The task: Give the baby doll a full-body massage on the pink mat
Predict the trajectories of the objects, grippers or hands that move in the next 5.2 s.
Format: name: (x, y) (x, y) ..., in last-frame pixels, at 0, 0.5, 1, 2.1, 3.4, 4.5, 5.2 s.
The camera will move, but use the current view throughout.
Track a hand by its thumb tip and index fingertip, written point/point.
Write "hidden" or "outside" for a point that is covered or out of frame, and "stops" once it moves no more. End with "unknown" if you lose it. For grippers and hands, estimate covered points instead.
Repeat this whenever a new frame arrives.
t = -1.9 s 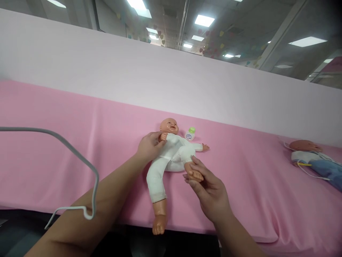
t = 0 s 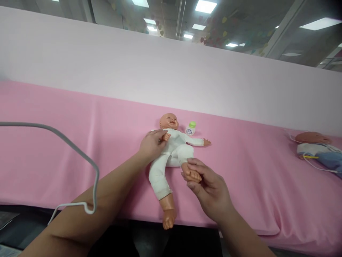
left hand: (167, 138)/(170, 133) (168, 141)/(170, 142) (133, 125)/(134, 127) (165, 141)/(168, 135) (147, 124)/(149, 128) (155, 129)/(155, 131) (148, 124)/(150, 127)
right hand: (187, 182)/(187, 166) (181, 170)/(180, 159) (189, 213)/(187, 194) (180, 157)/(180, 151) (189, 198)/(187, 182) (183, 181)/(182, 169) (177, 220)/(177, 200)

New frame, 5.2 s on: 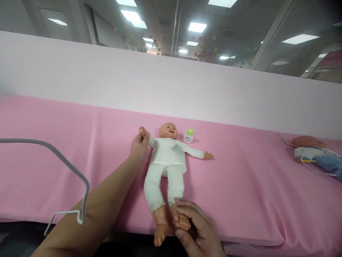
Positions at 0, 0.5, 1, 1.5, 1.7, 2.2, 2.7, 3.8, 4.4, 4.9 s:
left hand: (148, 133)/(150, 136) (163, 150)/(166, 141) (160, 144)/(161, 137) (139, 133)/(139, 136) (141, 133)/(141, 135) (164, 148)/(165, 141) (163, 148)/(165, 141) (135, 142)/(133, 134) (135, 143)/(135, 137) (174, 145)/(172, 139)
right hand: (178, 230)/(177, 209) (183, 171)/(182, 162) (185, 173)/(185, 162) (192, 234)/(188, 212) (190, 235)/(188, 213) (186, 180)/(185, 170) (184, 171)/(183, 160) (181, 239)/(179, 220) (191, 244)/(187, 212) (184, 154)/(182, 155)

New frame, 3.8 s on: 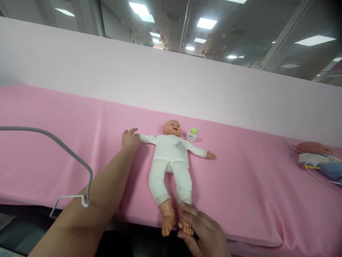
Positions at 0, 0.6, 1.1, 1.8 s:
left hand: (138, 137)/(137, 130) (138, 138)/(138, 132) (177, 142)/(175, 136) (173, 140)/(171, 136)
right hand: (180, 233)/(180, 215) (191, 237)/(188, 207) (187, 152)/(184, 152) (181, 141)/(180, 141)

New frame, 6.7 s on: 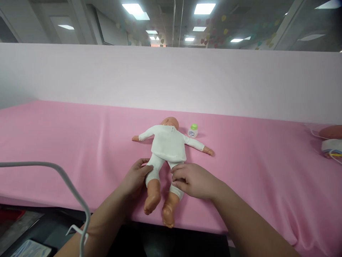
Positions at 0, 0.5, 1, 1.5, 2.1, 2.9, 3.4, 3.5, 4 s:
right hand: (176, 183)/(178, 189) (177, 180)/(175, 185) (176, 170)/(171, 159) (174, 168)/(170, 157) (170, 165)/(170, 151) (165, 160)/(171, 142) (168, 151)/(172, 137) (168, 152)/(171, 137) (172, 142)/(173, 132)

